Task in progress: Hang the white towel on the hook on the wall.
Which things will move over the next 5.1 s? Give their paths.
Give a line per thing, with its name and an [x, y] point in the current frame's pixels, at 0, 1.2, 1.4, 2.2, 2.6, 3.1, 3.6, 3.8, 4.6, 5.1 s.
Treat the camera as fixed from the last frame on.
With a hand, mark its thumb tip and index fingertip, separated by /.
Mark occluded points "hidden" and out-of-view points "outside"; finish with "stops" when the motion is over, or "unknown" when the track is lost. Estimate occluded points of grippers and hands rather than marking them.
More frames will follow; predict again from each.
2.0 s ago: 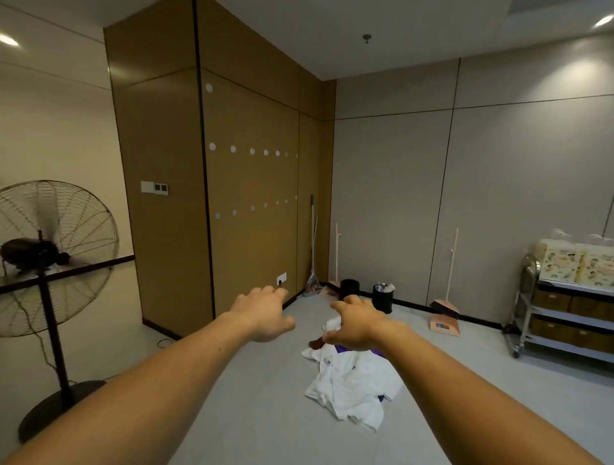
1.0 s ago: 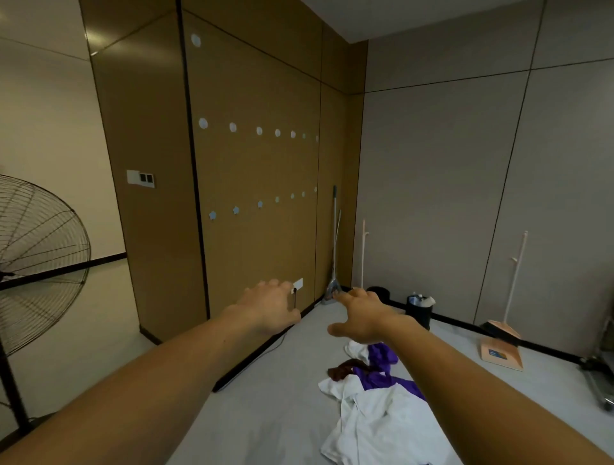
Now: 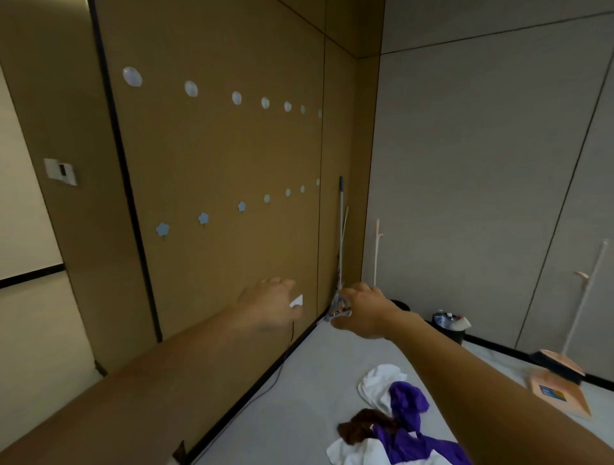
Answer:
white towel: hidden hidden hidden [433, 449] [433, 449] [422, 449] [426, 345] [414, 305] [374, 251] [325, 247]
left hand: [304, 307]/[294, 282] [333, 270]/[330, 269] [351, 290]/[352, 283] [397, 417]/[403, 418] outside outside [441, 380]/[438, 384] [429, 329]/[422, 329] [388, 211]/[386, 215] [324, 210]/[318, 220]
right hand: [330, 323]/[337, 296] [338, 278]/[347, 271] [355, 297]/[365, 292] [391, 438]/[400, 451] outside outside [446, 384]/[447, 388] [437, 341]/[436, 344] [367, 244]/[375, 240] [337, 213]/[336, 219]

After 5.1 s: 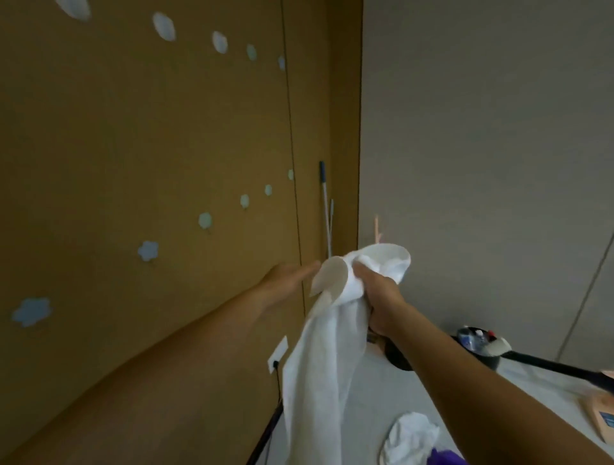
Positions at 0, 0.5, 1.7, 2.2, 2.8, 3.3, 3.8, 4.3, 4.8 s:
white towel: [331, 340] [225, 378] [199, 410] [197, 419] outside outside [32, 419] outside outside
left hand: [320, 260]/[306, 271] [182, 329]/[187, 336] [45, 328]/[51, 339] unknown
right hand: [349, 261]/[345, 272] [237, 325]/[235, 311] [313, 289]/[314, 308] [281, 282]/[291, 294] [210, 319]/[215, 308] [182, 325]/[193, 302] [143, 259]/[142, 252] outside outside

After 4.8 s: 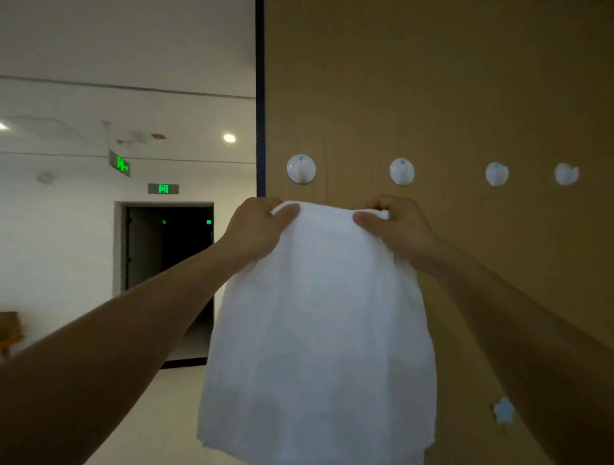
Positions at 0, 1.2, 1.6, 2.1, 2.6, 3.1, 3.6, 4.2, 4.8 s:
white towel: [321, 336] [311, 270] [316, 281] [314, 295] [326, 311] [315, 305] [307, 301] [311, 272] hidden
left hand: [294, 200]/[293, 219] [296, 174]/[287, 171] [294, 182]/[285, 180] [287, 202]/[291, 211] [295, 233]/[293, 224] [309, 194]/[289, 183] [306, 215]/[285, 191] [427, 331]/[427, 298] unknown
right hand: [355, 215]/[359, 220] [316, 169]/[317, 183] [315, 183]/[311, 171] [308, 197]/[315, 210] [323, 260]/[327, 273] [321, 196]/[320, 177] [320, 220]/[322, 209] [472, 343]/[480, 319] unknown

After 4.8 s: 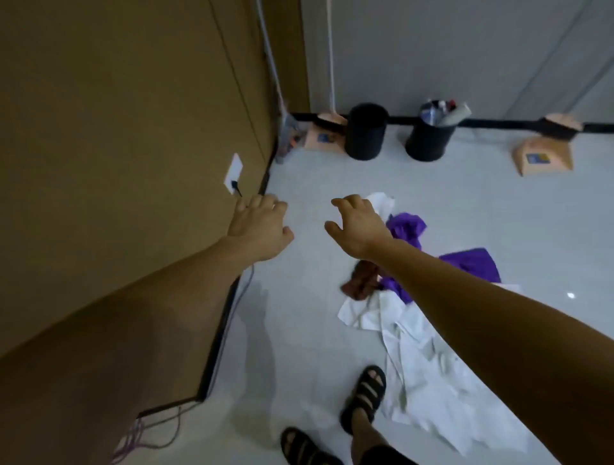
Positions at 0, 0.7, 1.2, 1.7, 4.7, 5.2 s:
white towel: hidden [424, 363] [424, 363] [428, 360] outside outside
left hand: [288, 224]/[283, 203] [396, 314]/[396, 304] [399, 345]/[401, 337] [415, 335]/[420, 323] unknown
right hand: [328, 220]/[336, 198] [422, 341]/[428, 337] [407, 388]/[423, 385] [457, 358]/[451, 356] outside outside

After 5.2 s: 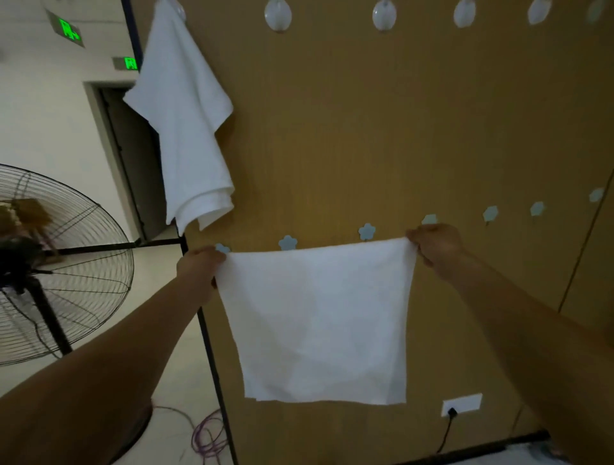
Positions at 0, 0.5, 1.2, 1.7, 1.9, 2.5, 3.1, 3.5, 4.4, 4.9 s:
white towel: [319, 321] [295, 301] [281, 296] [295, 283] [302, 274] [295, 183] [285, 119] [285, 116] [286, 109] [279, 127]
left hand: [224, 256]/[220, 249] [203, 245]/[198, 240] [188, 233]/[185, 228] [197, 191]/[204, 174] [265, 161]/[262, 168] [265, 59]/[261, 79] outside/[249, 2] [254, 6]/[245, 23] [274, 24]/[274, 29] [277, 47]/[267, 34]
right hand: [406, 232]/[412, 236] [366, 234]/[371, 224] [358, 221]/[364, 215] [350, 175]/[350, 177] [332, 185]/[339, 179] [309, 79]/[320, 90] outside [293, 1]/[300, 2] [283, 28]/[295, 39] [288, 48]/[292, 39]

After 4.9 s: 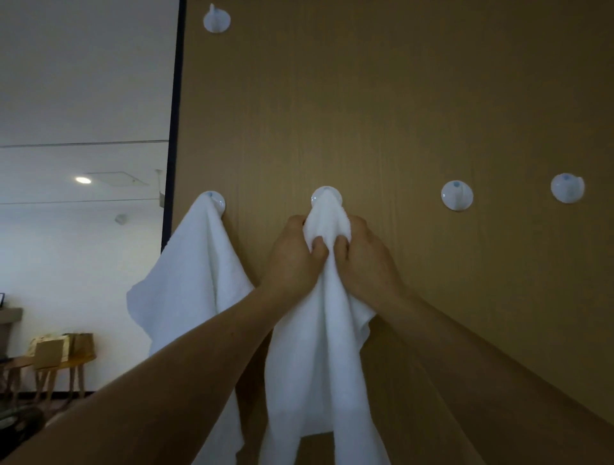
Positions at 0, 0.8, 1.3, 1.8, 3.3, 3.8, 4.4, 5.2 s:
white towel: [321, 331] [317, 307] stops
left hand: [323, 234]/[312, 220] [409, 379]/[404, 312] unknown
right hand: [337, 233]/[342, 222] [451, 412]/[476, 377] unknown

